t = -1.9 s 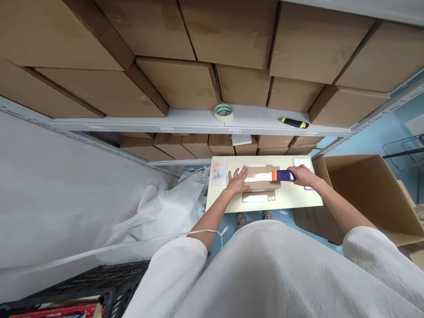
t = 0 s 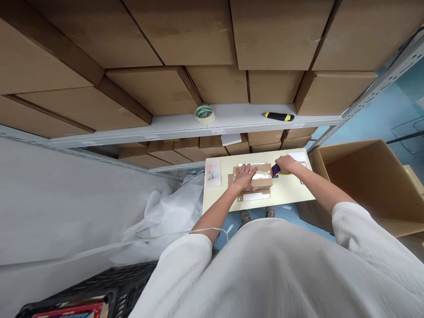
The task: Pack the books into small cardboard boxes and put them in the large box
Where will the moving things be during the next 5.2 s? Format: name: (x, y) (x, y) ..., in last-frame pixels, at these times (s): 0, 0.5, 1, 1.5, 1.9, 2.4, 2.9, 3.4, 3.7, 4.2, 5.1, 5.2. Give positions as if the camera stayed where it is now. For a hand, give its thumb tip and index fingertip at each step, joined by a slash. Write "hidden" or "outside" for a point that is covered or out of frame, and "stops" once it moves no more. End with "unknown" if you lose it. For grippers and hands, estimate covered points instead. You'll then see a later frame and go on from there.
small cardboard box: (254, 180) (254, 180) (254, 181) (253, 179) (254, 180) (253, 179) (253, 179) (252, 174) (251, 163) (252, 172) (247, 168) (247, 170)
orange and blue tape dispenser: (276, 170) (277, 170) (277, 171) (283, 169) (286, 169) (287, 173) stops
left hand: (254, 191)/(256, 167) (254, 192)/(257, 168) (254, 192)/(257, 168) (254, 191)/(256, 168) (253, 191)/(255, 168) (253, 191)/(255, 168) (246, 173)/(236, 162) (235, 169)/(236, 162) (235, 169)/(234, 167) (237, 176)/(234, 171) (226, 168)/(226, 168) (226, 169)/(223, 167)

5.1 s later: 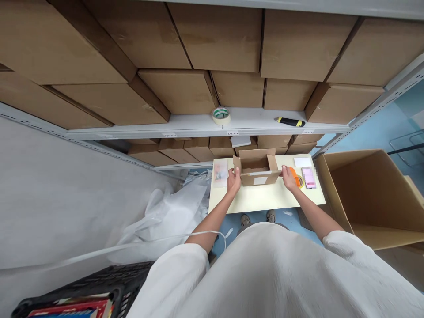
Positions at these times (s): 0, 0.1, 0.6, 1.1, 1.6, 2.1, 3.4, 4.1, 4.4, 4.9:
small pale wrapped book: (221, 173) (221, 173) (221, 173) (221, 173) (221, 173) (221, 173) (220, 172) (221, 172) (215, 164) (255, 161)
left hand: (237, 168)/(236, 168) (237, 168)/(234, 167) (251, 174)/(250, 162) (253, 187)/(251, 161) (252, 188)/(251, 162) (252, 188)/(250, 163) (221, 174)/(213, 174) (223, 175)/(217, 173) (217, 169)/(211, 165) (246, 167)/(247, 162)
right hand: (284, 166)/(280, 167) (284, 167)/(281, 168) (271, 171)/(264, 171) (277, 174)/(277, 169) (270, 185)/(271, 161) stops

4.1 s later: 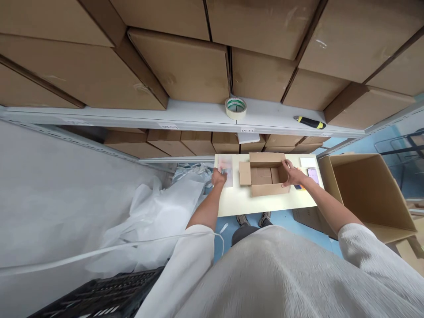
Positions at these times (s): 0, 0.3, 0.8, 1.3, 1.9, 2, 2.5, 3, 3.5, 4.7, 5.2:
orange and blue tape dispenser: (299, 185) (299, 185) (299, 185) (299, 185) (299, 185) (299, 185) (299, 185) (299, 185) (299, 185) (299, 185) (303, 177)
small pale wrapped book: (226, 170) (223, 162) (272, 162) (275, 179) (275, 179) (275, 179) (275, 179) (275, 179) hidden hidden hidden
left hand: (227, 173)/(221, 171) (223, 167)/(217, 163) (260, 168)/(260, 162) (265, 169)/(265, 162) (241, 164)/(238, 159) (240, 164)/(237, 161) (248, 182)/(254, 170) (257, 183)/(252, 168) (254, 175)/(249, 162) (264, 179)/(265, 172) (264, 179)/(264, 173)
right hand: (282, 187)/(281, 159) (282, 187)/(280, 160) (282, 186)/(281, 159) (281, 186)/(281, 159) (293, 168)/(295, 158) (296, 167)/(296, 159) (291, 170)/(289, 166) (287, 167)/(286, 160) (288, 162)/(287, 156) (287, 174)/(285, 168) (296, 184)/(298, 182)

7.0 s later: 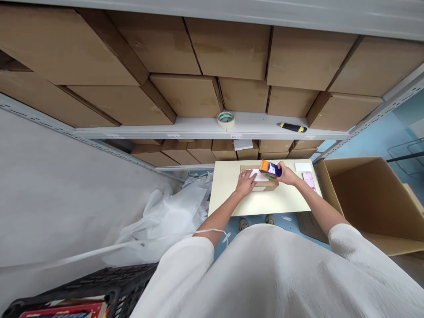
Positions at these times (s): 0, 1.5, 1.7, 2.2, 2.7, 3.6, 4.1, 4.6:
orange and blue tape dispenser: (271, 170) (268, 170) (266, 170) (265, 170) (265, 170) (267, 171) (286, 172) (296, 175)
left hand: (255, 182)/(257, 175) (232, 167)/(231, 170) (230, 171)/(229, 174) (234, 176)/(234, 178) (241, 176)/(241, 178) (250, 184)/(249, 165) stops
right hand: (273, 178)/(279, 169) (275, 178)/(276, 170) (274, 177)/(275, 168) (270, 176)/(273, 168) (270, 176)/(273, 168) (273, 175)/(271, 169) (295, 176)/(293, 172) (306, 179)/(303, 175)

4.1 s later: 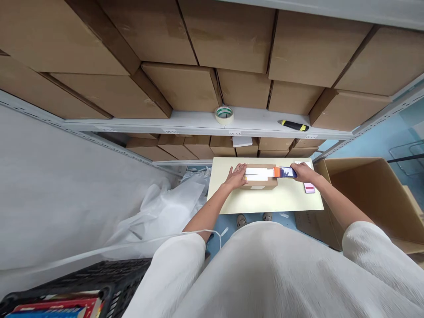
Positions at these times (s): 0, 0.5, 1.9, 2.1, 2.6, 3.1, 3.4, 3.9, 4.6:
orange and blue tape dispenser: (285, 172) (296, 175) (281, 180) (288, 180) (292, 161) (258, 123) (258, 121) stops
left hand: (247, 182)/(248, 165) (246, 182)/(247, 165) (247, 183)/(249, 165) (247, 182)/(249, 165) (247, 183)/(249, 165) (248, 183)/(250, 165) (248, 184)/(250, 166) (250, 185)/(253, 172) (264, 182)/(262, 168)
right hand: (294, 177)/(292, 172) (306, 179)/(302, 175) (287, 182)/(283, 177) (292, 188)/(290, 181) (298, 161)/(295, 163) (264, 129)/(263, 123) (264, 127)/(264, 116) (257, 186)/(259, 174) (287, 182)/(292, 174)

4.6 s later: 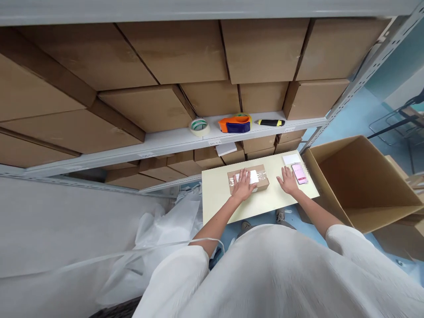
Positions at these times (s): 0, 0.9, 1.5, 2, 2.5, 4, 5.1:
white adhesive label: (291, 159) (290, 157) (290, 157) (292, 153) stops
left hand: (256, 183)/(251, 170) (289, 175)/(286, 168) (286, 174)/(285, 169) (291, 159)/(292, 156) (296, 154)/(296, 151) (293, 154)/(294, 152) (285, 156)/(284, 152)
right hand: (278, 177)/(282, 168) (287, 161)/(284, 160) (288, 157)/(287, 160) (295, 151)/(296, 153) (298, 150)/(299, 153) (296, 154)/(295, 156) (311, 152)/(311, 154)

